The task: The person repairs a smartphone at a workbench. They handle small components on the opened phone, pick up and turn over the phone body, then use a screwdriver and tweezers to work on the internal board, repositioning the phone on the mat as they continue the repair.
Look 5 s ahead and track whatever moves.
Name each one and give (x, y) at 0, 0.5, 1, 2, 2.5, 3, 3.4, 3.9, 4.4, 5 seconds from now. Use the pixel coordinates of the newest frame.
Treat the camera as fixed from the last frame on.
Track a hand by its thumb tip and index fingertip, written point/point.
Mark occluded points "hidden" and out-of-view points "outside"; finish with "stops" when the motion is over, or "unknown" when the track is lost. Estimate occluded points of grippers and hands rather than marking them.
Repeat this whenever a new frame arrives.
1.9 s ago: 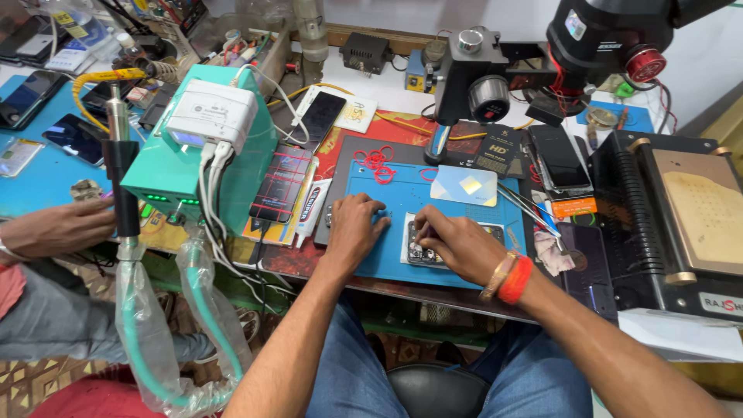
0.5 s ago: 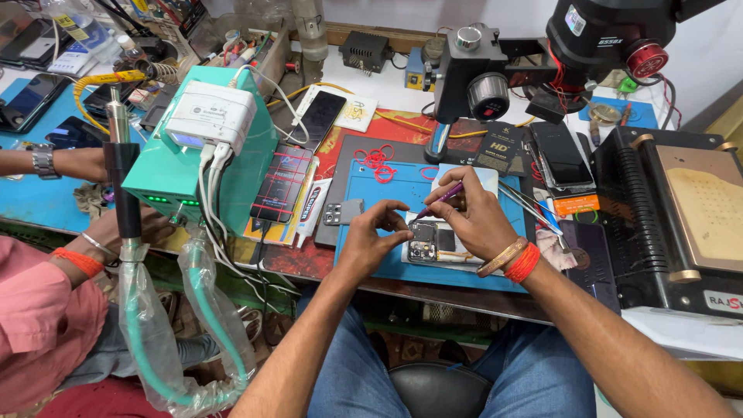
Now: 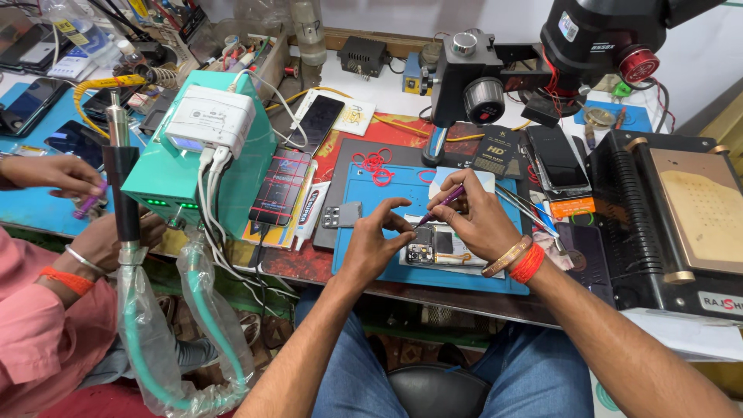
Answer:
purple precision screwdriver: (440, 206) (436, 203) (432, 204) (431, 203) (431, 203) (425, 205) (425, 205) (427, 205) (434, 200) (448, 205)
left hand: (415, 237)/(410, 203) (418, 231)/(418, 197) (409, 238)/(418, 198) (395, 217)/(389, 211) (395, 215)/(389, 210) (401, 207)/(396, 206) (402, 204)/(397, 202) (399, 222)/(391, 204) (400, 235)/(392, 212) (409, 239)/(393, 206)
right hand: (435, 207)/(446, 191) (429, 210)/(435, 191) (429, 211)/(433, 195) (425, 205)/(432, 187) (424, 204)/(430, 188) (417, 208)/(423, 189) (419, 206)/(423, 188) (420, 203)/(422, 187) (427, 203)/(435, 178) (441, 210)/(455, 187)

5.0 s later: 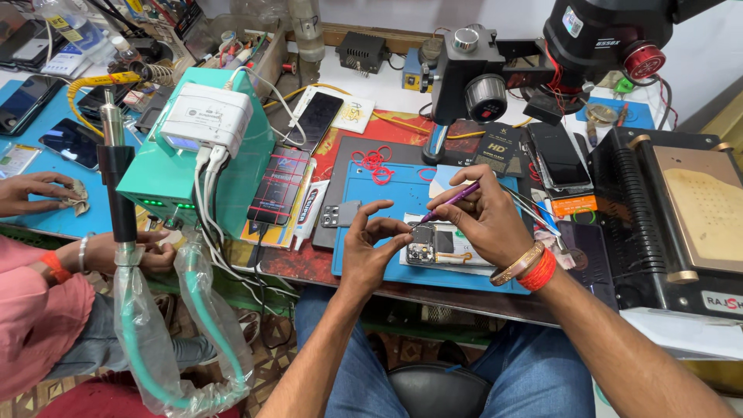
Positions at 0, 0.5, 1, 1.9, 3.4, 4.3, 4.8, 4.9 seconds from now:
purple precision screwdriver: (448, 203) (449, 208) (448, 209) (436, 227) (433, 230) (421, 230) stops
left hand: (409, 238)/(393, 204) (411, 240)/(389, 198) (412, 239)/(389, 194) (404, 258)/(404, 222) (379, 233)/(380, 205) (392, 220)/(385, 217) (385, 218)/(377, 216) (384, 218)/(377, 217)
right hand: (441, 208)/(456, 185) (444, 213)/(457, 189) (441, 215)/(455, 193) (432, 236)/(434, 217) (425, 235)/(431, 219) (419, 239)/(424, 225) (419, 240)/(418, 226) (417, 238)/(418, 223)

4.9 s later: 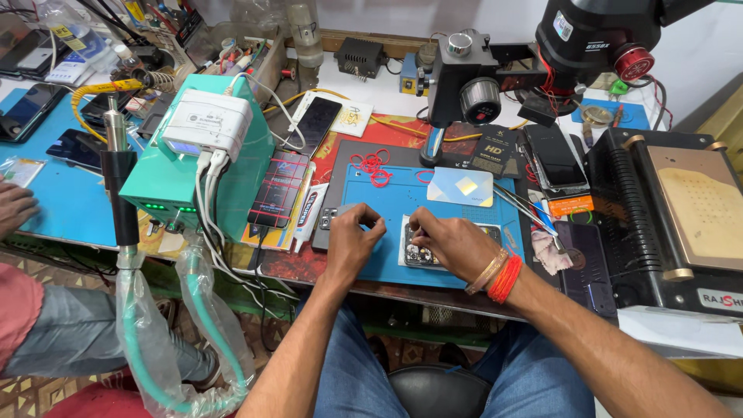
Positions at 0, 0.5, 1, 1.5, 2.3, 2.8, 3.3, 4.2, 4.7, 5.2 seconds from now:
purple precision screwdriver: (417, 232) (445, 206) (446, 206) (441, 201) (490, 202) (516, 219) (510, 220) (508, 216) (517, 217) (524, 218)
left hand: (384, 221)/(376, 219) (415, 239)/(412, 211) (417, 239)/(414, 210) (416, 233)/(412, 206) (456, 234)/(458, 207) (464, 260)/(493, 212) (459, 260)/(488, 213) (423, 231)/(430, 214) (482, 244)/(485, 222) (483, 241)/(482, 212)
right hand: (416, 240)/(417, 225) (439, 207)/(448, 189) (441, 207)/(450, 188) (435, 204)/(447, 182) (483, 205)/(496, 187) (506, 226)/(515, 205) (500, 229)/(509, 209) (503, 220)/(508, 207) (515, 218)/(524, 202) (523, 219)/(529, 204)

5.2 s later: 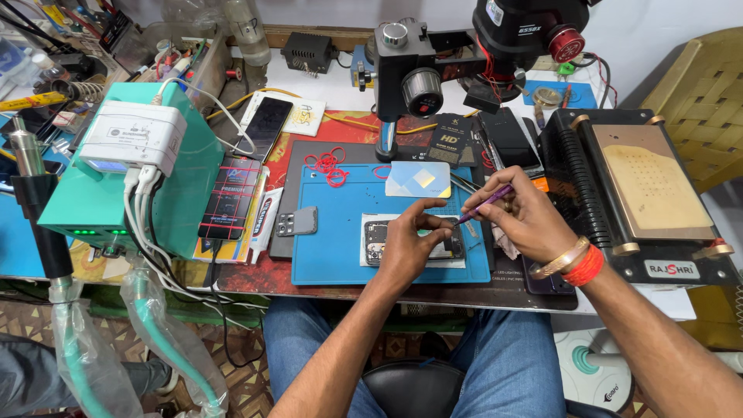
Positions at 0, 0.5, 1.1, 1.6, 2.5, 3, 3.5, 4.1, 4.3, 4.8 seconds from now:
purple precision screwdriver: (484, 204) (488, 206) (485, 217) (482, 219) (481, 218) (478, 219) (472, 222) (477, 218) stops
left hand: (448, 231)/(445, 202) (453, 235)/(443, 203) (436, 225)/(431, 201) (426, 223)/(424, 202) (373, 205)/(372, 190) (347, 222)/(345, 217) (355, 212)/(348, 212) (441, 245)/(442, 217) (442, 250)/(445, 219) (447, 250)/(448, 222)
right hand: (483, 206)/(488, 190) (488, 208)/(492, 192) (477, 224)/(485, 209) (475, 224)/(482, 211) (474, 224)/(476, 206) (472, 222)/(482, 207) (469, 224)/(472, 211) (474, 219)/(481, 203) (476, 219)/(486, 202) (480, 219)/(492, 201)

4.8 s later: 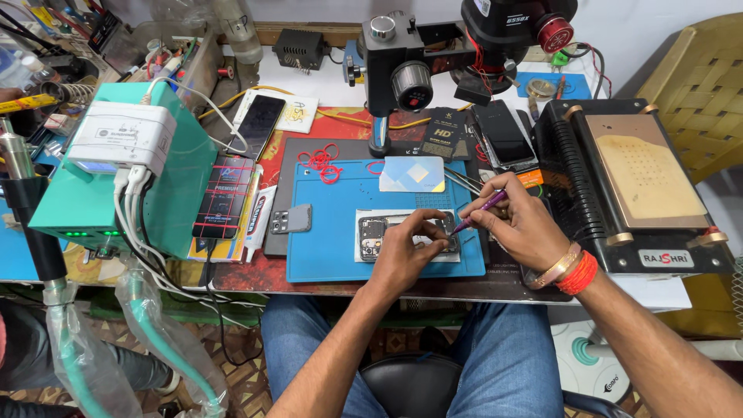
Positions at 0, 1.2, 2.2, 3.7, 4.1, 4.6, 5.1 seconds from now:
purple precision screwdriver: (478, 211) (470, 234) (473, 225) (466, 230) (479, 220) (479, 216) (478, 206)
left hand: (444, 245)/(443, 216) (432, 268)/(450, 228) (365, 193)/(358, 185) (443, 248)/(445, 219) (444, 249)/(448, 217) (447, 246)/(448, 214) (451, 232)/(455, 204)
right hand: (476, 213)/(487, 195) (464, 241)/(468, 225) (463, 232)/(472, 216) (458, 233)/(464, 220) (470, 222)/(482, 206) (471, 217)/(485, 199) (471, 210)/(479, 191)

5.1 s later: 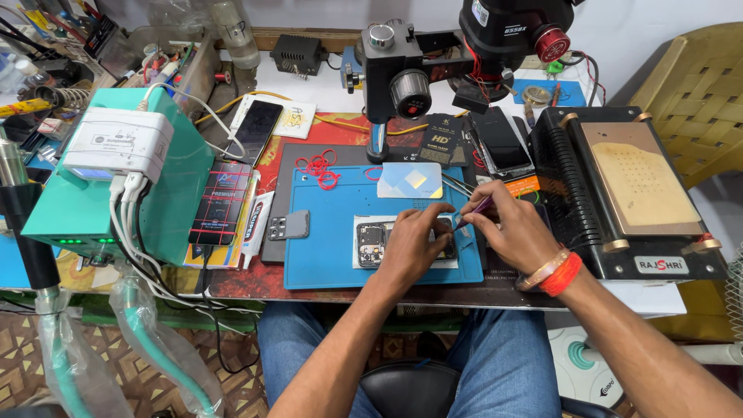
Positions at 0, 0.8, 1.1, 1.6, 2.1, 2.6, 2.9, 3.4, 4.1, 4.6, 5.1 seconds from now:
purple precision screwdriver: (475, 211) (467, 212) (466, 211) (466, 210) (469, 206) (473, 206) (471, 205) (470, 208) (469, 197) (463, 198) (458, 201)
left hand: (448, 238)/(452, 210) (448, 235)/(452, 207) (447, 234)/(451, 207) (440, 225)/(443, 210) (435, 229)/(440, 202) (436, 226)/(439, 204) (437, 226)/(439, 202) (444, 232)/(449, 202) (443, 227)/(444, 196) (426, 232)/(442, 192) (426, 234)/(439, 194)
right hand: (468, 216)/(476, 197) (462, 219)/(463, 204) (464, 219)/(461, 205) (463, 214)/(462, 198) (460, 214)/(467, 197) (461, 210)/(472, 197) (461, 212)/(468, 192) (460, 212)/(470, 197) (467, 201)/(471, 182) (453, 203)/(461, 187) (453, 209)/(451, 194)

